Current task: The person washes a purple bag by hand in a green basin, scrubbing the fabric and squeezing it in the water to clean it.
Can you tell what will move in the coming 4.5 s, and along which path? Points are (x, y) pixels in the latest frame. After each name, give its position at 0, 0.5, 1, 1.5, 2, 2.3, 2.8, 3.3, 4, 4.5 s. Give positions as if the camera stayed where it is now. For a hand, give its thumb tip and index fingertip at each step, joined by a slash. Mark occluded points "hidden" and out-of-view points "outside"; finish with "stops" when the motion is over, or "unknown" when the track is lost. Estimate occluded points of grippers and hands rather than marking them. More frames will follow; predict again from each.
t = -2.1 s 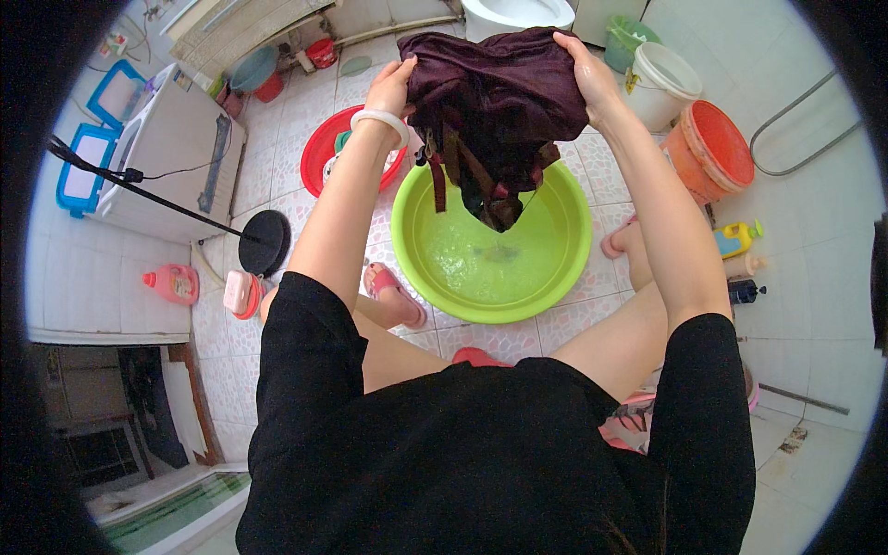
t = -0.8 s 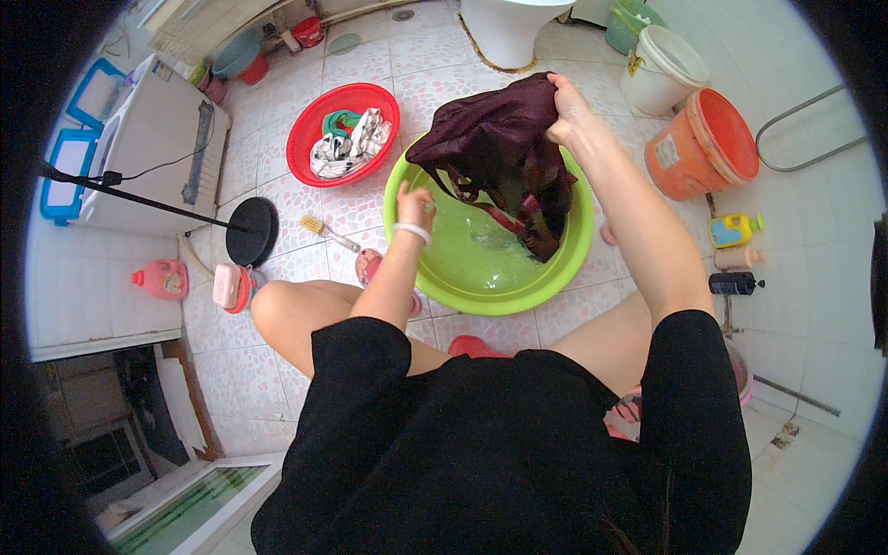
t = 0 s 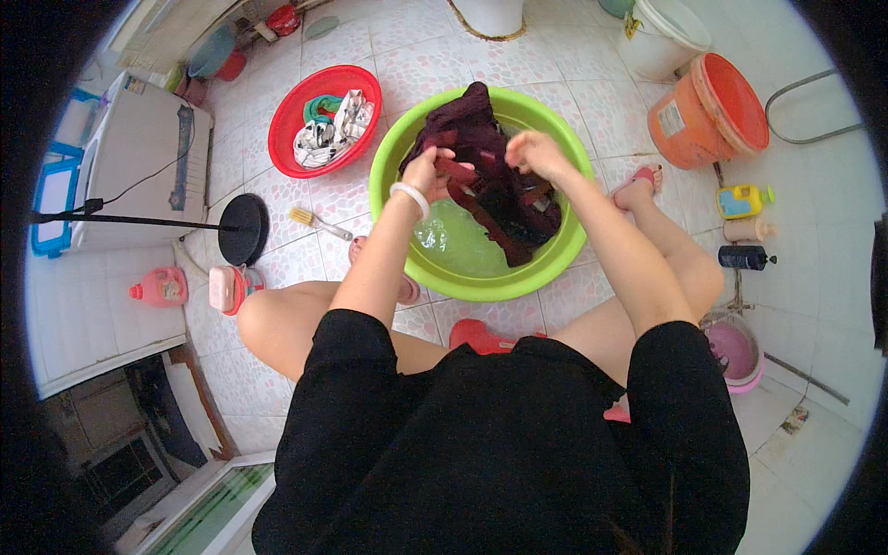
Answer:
purple bag: (483, 166) (477, 165) (470, 178) (459, 180) (455, 173) (450, 170) (451, 168) (456, 166) (459, 168) (465, 175)
left hand: (434, 149)/(450, 154) (432, 149)/(454, 145) (435, 199)/(440, 199) (475, 214)/(511, 244) (446, 190)/(475, 174) (463, 168)/(478, 173) (470, 165)/(482, 167) (459, 155)/(485, 174) (471, 156)/(493, 172) (434, 179)/(418, 204)
right hand: (514, 148)/(509, 142) (487, 215)/(499, 187) (522, 173)/(520, 188) (500, 178)/(496, 209) (509, 202)/(513, 195) (506, 207)/(521, 183) (509, 221)/(509, 188) (488, 217)/(506, 226) (483, 228)/(487, 226) (537, 220)/(536, 207)

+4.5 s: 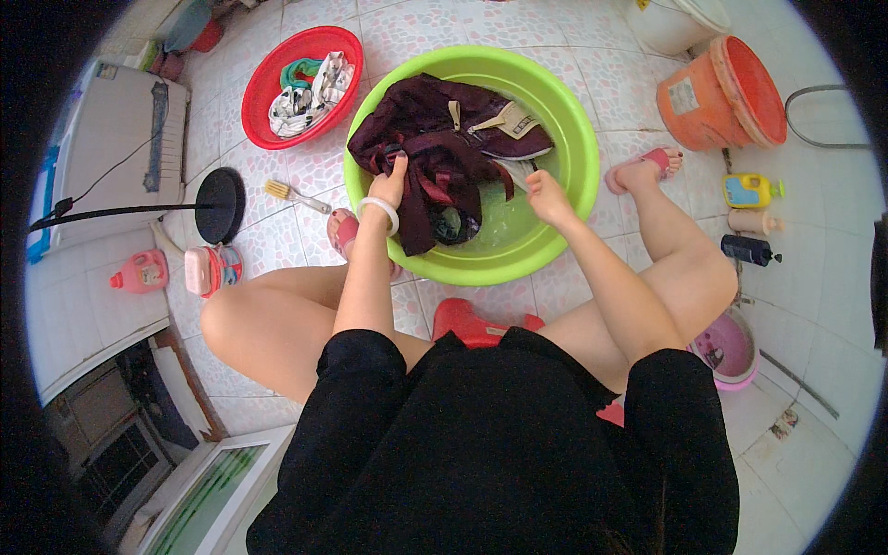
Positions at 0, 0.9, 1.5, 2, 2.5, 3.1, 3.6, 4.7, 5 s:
purple bag: (441, 146) (449, 148) (450, 132) (453, 130) (456, 132) (455, 166) (456, 147) stops
left hand: (404, 152)/(387, 179) (424, 205)/(429, 206) (463, 175)/(440, 141) (448, 160)/(442, 122) (453, 140)/(439, 125) (420, 196)/(415, 151) (378, 111)/(388, 59) (404, 143)/(422, 115) (434, 197)/(436, 160)
right hand: (526, 198)/(525, 182) (554, 123)/(565, 127) (488, 184)/(493, 141) (485, 162)/(496, 140) (486, 163)/(503, 157) (522, 168)/(537, 188) (557, 88)/(560, 100) (526, 151)/(521, 126) (498, 168)/(512, 154)

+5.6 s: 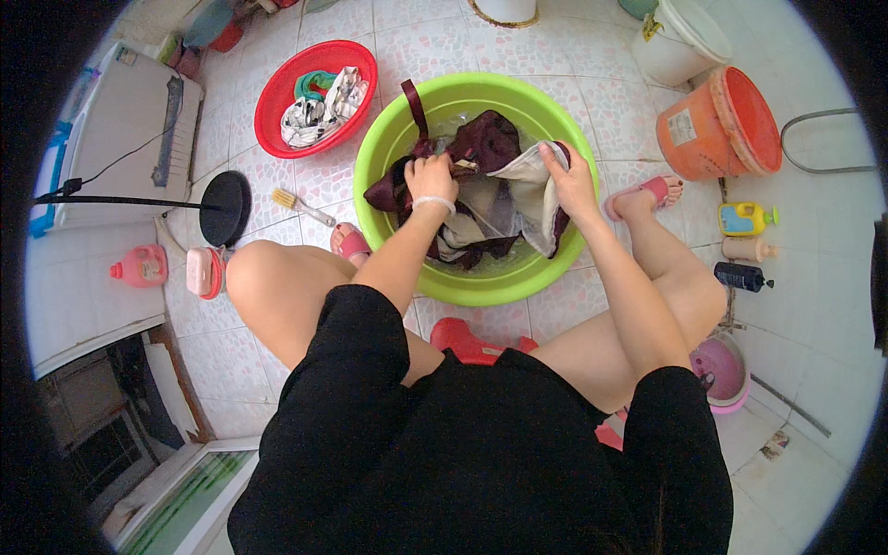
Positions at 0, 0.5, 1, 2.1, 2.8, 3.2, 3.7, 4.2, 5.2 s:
purple bag: (475, 183) (470, 157) (469, 149) (471, 146) (456, 157) (454, 167) (463, 179) (468, 171) (472, 160)
left hand: (449, 184)/(447, 166) (484, 182)/(486, 132) (462, 160)/(484, 137) (447, 137)/(451, 121) (440, 154)/(453, 138) (442, 208)/(455, 189) (481, 252)/(481, 244) (474, 147)/(440, 138) (472, 136)/(465, 131)
right hand: (534, 151)/(540, 144) (516, 180)/(523, 140) (519, 161)/(522, 139) (526, 132)/(521, 122) (529, 156)/(522, 131) (517, 222)/(508, 192) (496, 142)/(499, 144) (484, 160)/(517, 148) (494, 138)/(501, 132)

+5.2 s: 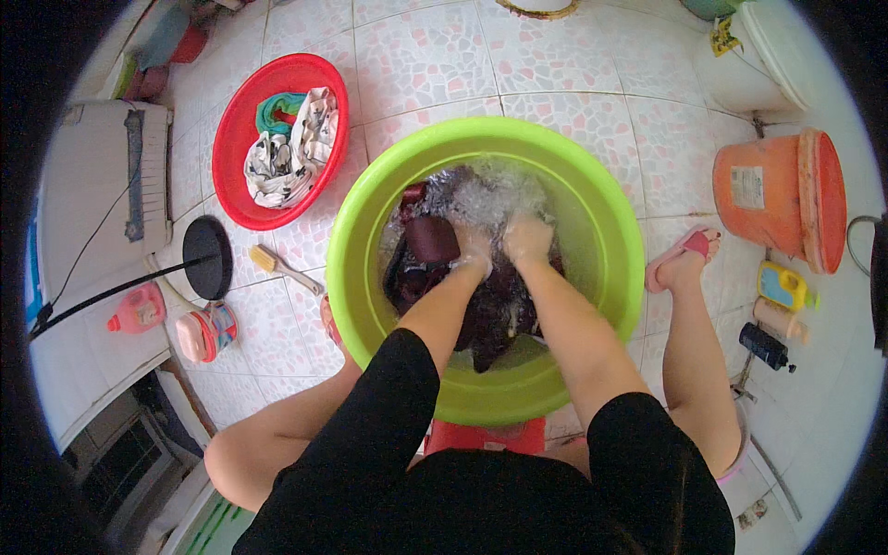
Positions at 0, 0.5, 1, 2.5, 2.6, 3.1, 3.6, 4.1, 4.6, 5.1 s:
purple bag: (475, 264) (455, 359) outside (464, 371) (464, 347) (463, 304) (465, 276) (463, 249) (477, 238) (468, 341)
left hand: (475, 226)/(466, 212) (433, 320)/(417, 292) outside (450, 396)/(435, 347) (461, 381)/(451, 328) (471, 339)/(463, 292) (471, 314)/(452, 290) (461, 266)/(458, 241) (460, 210)/(447, 205) (401, 339)/(396, 306)
right hand: (507, 231)/(517, 218) (488, 354)/(503, 339) outside (489, 382)/(546, 345) (492, 368)/(541, 326) (490, 337)/(494, 323) (496, 302)/(495, 274) (503, 260)/(510, 239) (492, 209)/(503, 205) (493, 374)/(514, 341)

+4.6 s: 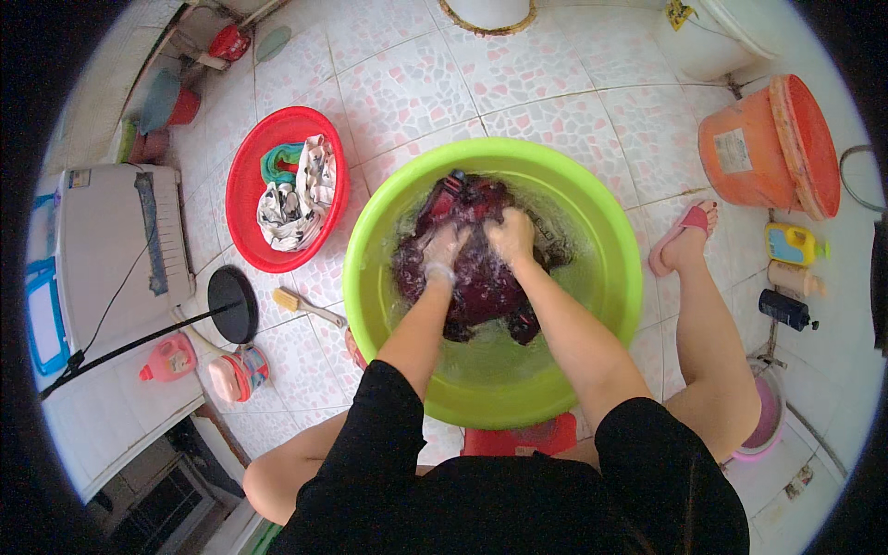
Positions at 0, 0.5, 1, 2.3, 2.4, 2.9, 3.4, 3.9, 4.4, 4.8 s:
purple bag: (475, 258) (468, 346) (478, 316) (489, 274) (475, 292) (469, 431) outside outside (463, 451) (468, 369)
left hand: (456, 235)/(444, 233) (414, 353)/(406, 325) (490, 342)/(461, 306) (477, 278)/(461, 252) (467, 294)/(450, 261) (448, 436)/(420, 390) (428, 508)/(339, 484) outside/(257, 546) (415, 446)/(374, 401) (480, 408)/(462, 363)
right hand: (482, 230)/(492, 224) (493, 372)/(505, 339) (494, 342)/(505, 311) (504, 270)/(508, 242) (505, 282)/(504, 257) (511, 496)/(514, 450) unknown

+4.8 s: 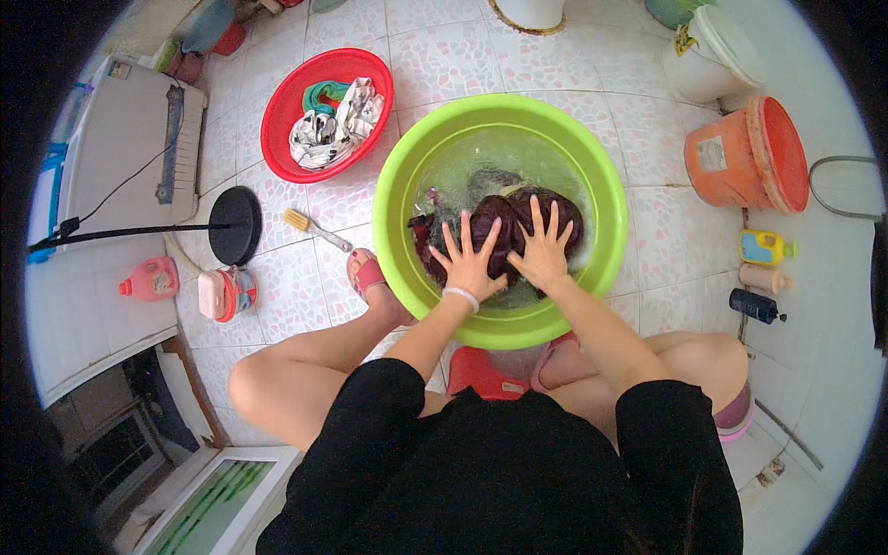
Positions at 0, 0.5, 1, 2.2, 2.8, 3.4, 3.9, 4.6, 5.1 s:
purple bag: (499, 236) (501, 207) (502, 187) (507, 235) (529, 324) (531, 237) (523, 227) (495, 231) (481, 227)
left hand: (502, 279)/(499, 221) (508, 238)/(499, 196) (511, 209)/(499, 175) (476, 246)/(463, 226) (452, 244)/(450, 204) (439, 175)/(472, 183) (476, 224)/(502, 218) (469, 232)/(495, 225) (439, 230)/(462, 221)
right hand: (511, 255)/(517, 220) (512, 224)/(517, 202) (512, 197)/(521, 176) (546, 263)/(557, 213) (605, 325)/(604, 275) (615, 177)/(616, 166) (527, 258)/(532, 247) (512, 251)/(511, 248) (560, 208)/(560, 215)

